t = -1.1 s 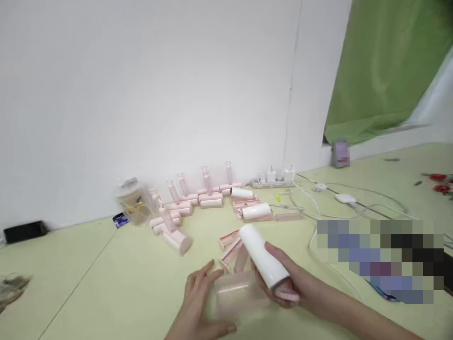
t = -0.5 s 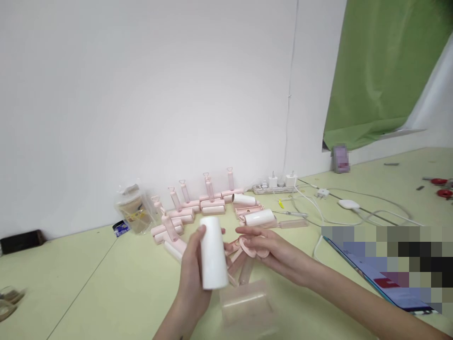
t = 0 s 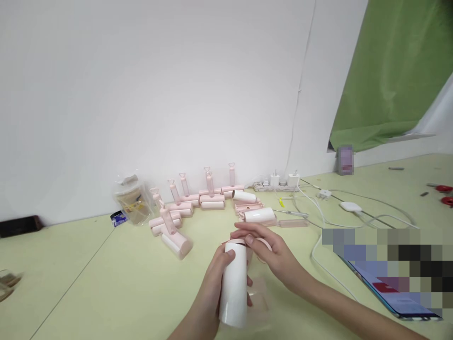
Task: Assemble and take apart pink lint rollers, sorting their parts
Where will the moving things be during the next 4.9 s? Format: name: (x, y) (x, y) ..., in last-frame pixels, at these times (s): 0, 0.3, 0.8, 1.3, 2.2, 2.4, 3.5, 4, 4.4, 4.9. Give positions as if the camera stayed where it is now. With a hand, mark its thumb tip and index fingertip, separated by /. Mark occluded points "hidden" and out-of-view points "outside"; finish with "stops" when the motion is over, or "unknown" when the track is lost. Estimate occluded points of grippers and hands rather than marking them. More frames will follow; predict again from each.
white adhesive paper roll: (234, 283) (234, 286) (237, 291) (218, 227) (250, 243) (250, 239) (215, 220) (227, 227) (228, 228) (230, 229)
round pink end cap: (236, 241) (234, 243) (237, 246) hidden hidden (247, 215) (205, 198) (211, 201) (216, 203) (222, 206)
round pink end cap: (263, 244) (262, 252) (268, 255) (274, 222) (253, 262) (253, 257) (222, 238) (234, 241) (236, 245) (238, 250)
pink lint roller frame: (232, 245) (232, 245) (232, 245) (232, 245) (232, 245) (234, 236) (239, 203) (241, 213) (241, 219) (246, 228)
left hand: (232, 248)/(238, 245) (231, 246)/(234, 238) (238, 251)/(230, 235) (214, 206)/(222, 209) (244, 222)/(251, 232) (246, 217)/(253, 222) (205, 198)/(212, 201) (217, 206)/(230, 212) unknown
right hand: (247, 237)/(236, 228) (250, 242)/(235, 226) (250, 248)/(235, 233) (269, 217)/(264, 216) (243, 268)/(238, 216) (241, 267)/(236, 218) (236, 208)/(234, 204) (239, 210)/(237, 217) (239, 214)/(238, 221) (242, 218)/(245, 225)

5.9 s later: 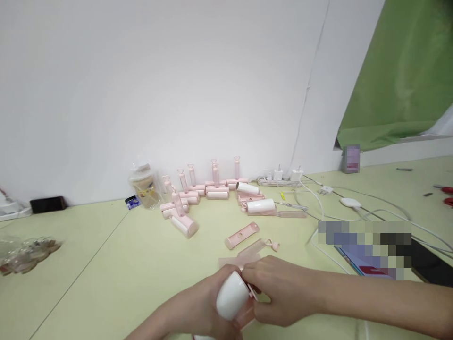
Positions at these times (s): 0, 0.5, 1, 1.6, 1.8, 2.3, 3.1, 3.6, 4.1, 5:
white adhesive paper roll: (226, 304) (219, 301) (221, 265) (240, 272) (242, 276) (237, 281) (242, 280) (243, 281) (243, 281) (249, 294)
pink lint roller frame: (246, 312) (235, 310) (234, 271) (239, 258) (240, 262) (236, 270) (242, 267) (243, 268) (243, 268) (253, 281)
clear plastic roller cover: (232, 264) (232, 264) (232, 264) (242, 283) (243, 286) (237, 288) (242, 285) (243, 288) (243, 288) (248, 300)
translucent pink roller handle: (251, 250) (251, 250) (251, 250) (251, 250) (251, 250) (251, 250) (251, 250) (250, 251) (237, 249) (238, 251)
pink heart-shaped handle cap: (273, 245) (273, 245) (273, 245) (273, 245) (273, 245) (273, 245) (274, 241) (279, 215) (269, 229) (267, 234)
left hand: outside/(250, 281) (221, 330)/(240, 280) (236, 271)/(236, 251) (230, 296)/(224, 263) (231, 298)/(224, 270) (228, 297)/(225, 266) (227, 266)/(226, 244) (262, 240)/(270, 232) (235, 239)/(234, 234) (253, 238)/(244, 256)
right hand: (257, 307)/(251, 301) (249, 307)/(245, 300) (244, 265)/(239, 249) (251, 263)/(240, 252) (252, 267)/(240, 258) (254, 274)/(240, 268) (278, 241)/(276, 243) (278, 218)/(276, 215) (267, 232)/(265, 230) (265, 238)/(258, 241)

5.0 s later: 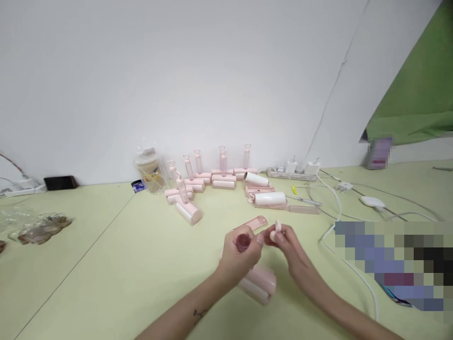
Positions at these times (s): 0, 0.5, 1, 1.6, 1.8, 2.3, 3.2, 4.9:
white adhesive paper roll: (253, 290) (247, 279) (245, 285) (246, 288) (246, 288) (246, 292) (247, 290) (252, 291)
pink lint roller frame: (259, 277) (249, 271) (243, 276) (244, 277) (244, 276) (244, 284) (247, 281) hidden
clear plastic roller cover: (252, 296) (247, 286) (245, 291) (246, 295) (246, 295) (247, 299) (246, 296) (252, 296)
translucent pink roller handle: (244, 246) (247, 235) (252, 253) (251, 247) (240, 254) (250, 253) hidden hidden
pink heart-shaped handle cap: (277, 230) (264, 237) (263, 233) (262, 236) (262, 237) (262, 236) (250, 235) (252, 242)
left hand: (263, 234)/(250, 252) (268, 236)/(248, 247) (266, 276)/(249, 265) (269, 258)/(256, 245) (255, 241)/(246, 246) (273, 270)/(251, 266) (257, 268)/(246, 263) unknown
right hand: (275, 234)/(266, 236) (264, 243)/(256, 244) (261, 240)/(258, 241) (262, 242)/(257, 245) (263, 239)/(255, 244) (259, 244)/(257, 246) (241, 248)/(245, 238) (248, 249)/(237, 260)

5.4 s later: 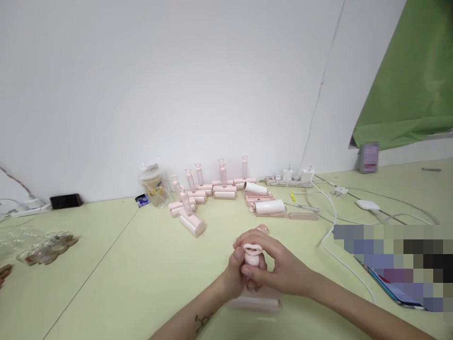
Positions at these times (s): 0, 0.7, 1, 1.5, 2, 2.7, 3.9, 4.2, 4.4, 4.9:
white adhesive paper roll: (255, 303) (220, 212) (217, 206) stops
pink lint roller frame: (255, 294) (220, 204) (217, 199) stops
clear plastic roller cover: (255, 308) (220, 216) (217, 209) stops
pink heart-shaped handle cap: (253, 253) (216, 178) (214, 175) stops
assembled pink lint roller: (193, 223) (192, 217) (190, 214) stops
white adhesive paper roll: (270, 206) (270, 206) (270, 206) (267, 206) (263, 223) (253, 225) (246, 229) (217, 232) (223, 236) (225, 235)
pink lint roller frame: (261, 230) (261, 230) (261, 230) (261, 230) (246, 241) (236, 249) (242, 256) stops
clear plastic roller cover: (270, 213) (268, 214) (267, 214) (266, 214) (264, 231) (252, 236) (261, 232) stops
round pink end cap: hidden hidden hidden hidden hidden hidden (269, 240) (269, 240) (269, 240) (228, 228)
left hand: (240, 244)/(257, 277) (198, 225)/(200, 212) (202, 217)/(202, 205) (214, 228)/(213, 210) (226, 263)/(233, 245) (236, 266)/(235, 254) (249, 239)/(235, 214) (218, 226)/(218, 224) (230, 237)/(221, 229) (232, 237)/(219, 221)
right hand: (247, 268)/(240, 253) (210, 180)/(210, 180) (213, 182)/(213, 177) (273, 210)/(267, 203) (267, 233)/(267, 219) (268, 232)/(266, 224) (258, 211)/(248, 208) (266, 234)/(262, 237) (263, 232)/(264, 233) (231, 235)/(224, 230)

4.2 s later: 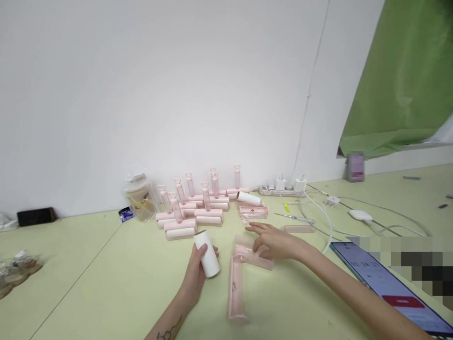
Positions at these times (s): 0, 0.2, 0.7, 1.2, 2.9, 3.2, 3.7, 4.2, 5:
white adhesive paper roll: (207, 253) (213, 258) (216, 257) (219, 261) (206, 267) (211, 265) (211, 266) (212, 266) (192, 252)
pink lint roller frame: (236, 286) (236, 286) (236, 286) (236, 286) (236, 286) (236, 286) (236, 286) (236, 286) (233, 304)
round pink end cap: (265, 262) (265, 262) (218, 248) (219, 253) hidden hidden hidden (208, 241) (191, 230)
round pink end cap: (244, 251) (244, 251) (244, 251) (244, 251) (209, 292) (213, 281) (214, 277) (216, 288) (194, 271)
left hand: (208, 244)/(209, 241) (222, 257)/(212, 247) (224, 258)/(209, 238) (225, 264)/(220, 247) (205, 247)/(214, 254) (207, 248)/(214, 257) (209, 247)/(220, 254) (209, 242)/(219, 247) (191, 234)/(197, 236)
right hand: (261, 252)/(257, 255) (258, 250)/(258, 250) (222, 256)/(214, 251) (246, 239)/(240, 242) (211, 306)/(204, 285) (216, 277)/(214, 280) (215, 286)/(209, 273) (212, 298)/(205, 263) (243, 269)/(236, 273)

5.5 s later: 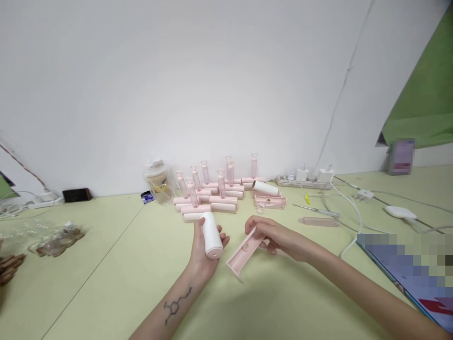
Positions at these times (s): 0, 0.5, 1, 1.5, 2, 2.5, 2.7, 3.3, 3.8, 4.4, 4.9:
white adhesive paper roll: (212, 235) (220, 243) (234, 255) (237, 255) (238, 270) (228, 273) (230, 258) (265, 210) (244, 259) (243, 261) (244, 263)
pink lint roller frame: (245, 253) (250, 261) (251, 261) (254, 262) (245, 287) (231, 294) (233, 274) (273, 194) (243, 248) stops
clear plastic roller cover: (271, 237) (271, 237) (271, 237) (271, 237) (271, 237) (271, 237) (271, 237) (276, 238) (247, 265) (243, 266) (243, 268)
round pink end cap: (207, 215) (214, 222) (230, 229) (232, 227) hidden hidden hidden hidden hidden hidden hidden
round pink end cap: (214, 252) (223, 262) (237, 282) (239, 285) hidden hidden hidden hidden hidden hidden hidden
translucent pink roller handle: (319, 221) (319, 221) (319, 221) (319, 221) (319, 221) (319, 221) (319, 221) (319, 221) (319, 221) (313, 220) (257, 235)
left hand: (207, 219)/(213, 222) (215, 224)/(222, 232) (230, 229)/(255, 243) (235, 229)/(243, 229) (254, 303)/(251, 263) (241, 304)/(246, 273) (238, 277)/(244, 255) (270, 244)/(252, 208) (236, 269)/(233, 244) (229, 265)/(227, 240) (231, 268)/(231, 244)
right hand: (255, 233)/(249, 234) (245, 236)/(249, 236) (240, 230)/(245, 233) (244, 227)/(244, 228) (270, 276)/(268, 270) (258, 277)/(257, 276) (254, 268)/(250, 259) (270, 206)/(264, 186) (245, 257)/(230, 243) (304, 218)/(308, 218) (258, 240)/(251, 237)

